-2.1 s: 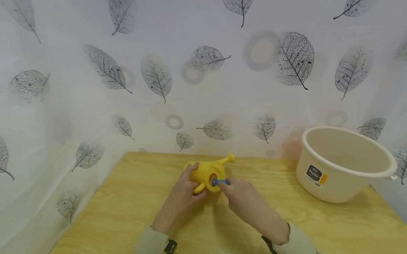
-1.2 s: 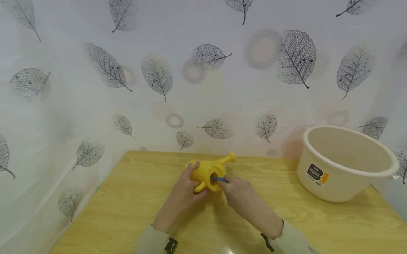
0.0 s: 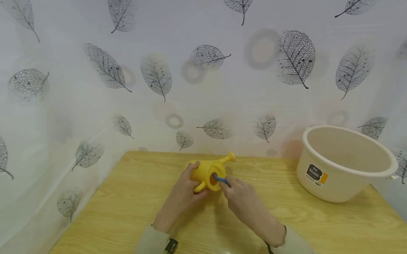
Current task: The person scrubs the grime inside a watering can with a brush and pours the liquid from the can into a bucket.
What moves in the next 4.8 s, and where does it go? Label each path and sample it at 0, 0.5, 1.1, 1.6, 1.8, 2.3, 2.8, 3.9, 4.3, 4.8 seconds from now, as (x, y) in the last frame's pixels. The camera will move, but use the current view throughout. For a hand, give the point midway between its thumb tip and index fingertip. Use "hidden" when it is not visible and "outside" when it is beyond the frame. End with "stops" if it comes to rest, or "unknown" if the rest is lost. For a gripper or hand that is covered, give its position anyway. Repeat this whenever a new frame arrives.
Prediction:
right hand: (226, 189) (220, 190) (221, 187) (224, 184) (224, 184) (219, 183) (219, 186) (226, 183) (220, 186) (219, 186)

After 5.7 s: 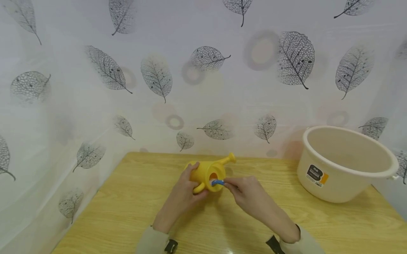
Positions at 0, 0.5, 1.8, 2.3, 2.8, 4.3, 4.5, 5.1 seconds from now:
yellow watering can: (207, 174) (207, 174) (204, 171) (204, 170) (202, 169) (199, 172) stops
blue-handled scrub brush: (216, 182) (218, 181) (218, 178) (220, 177) (226, 175) (251, 171) (254, 173) (255, 179)
left hand: (202, 195) (203, 195) (200, 193) (199, 192) (199, 187) (196, 189) (195, 189) (194, 182)
right hand: (222, 186) (223, 185) (231, 185) (236, 184) (242, 183) (264, 184) (265, 186) (263, 193)

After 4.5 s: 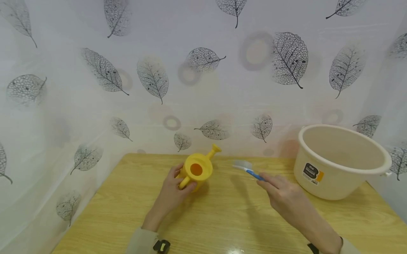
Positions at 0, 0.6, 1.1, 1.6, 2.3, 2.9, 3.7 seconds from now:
blue-handled scrub brush: (250, 172) (251, 178) (249, 186) (247, 190) stops
right hand: (261, 185) (260, 191) (251, 204) (244, 210) (244, 213) (245, 217) (323, 152)

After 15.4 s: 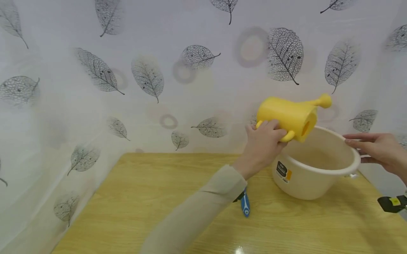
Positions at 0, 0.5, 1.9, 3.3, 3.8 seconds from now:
yellow watering can: (288, 118) (273, 124) (227, 160) (190, 171) (189, 170)
cream plastic bucket: (315, 162) (315, 162) (314, 161) (318, 162) (325, 161)
left hand: (288, 142) (275, 148) (223, 168) (184, 180) (182, 178)
right hand: (345, 137) (351, 138) (350, 138) (354, 139) (367, 139)

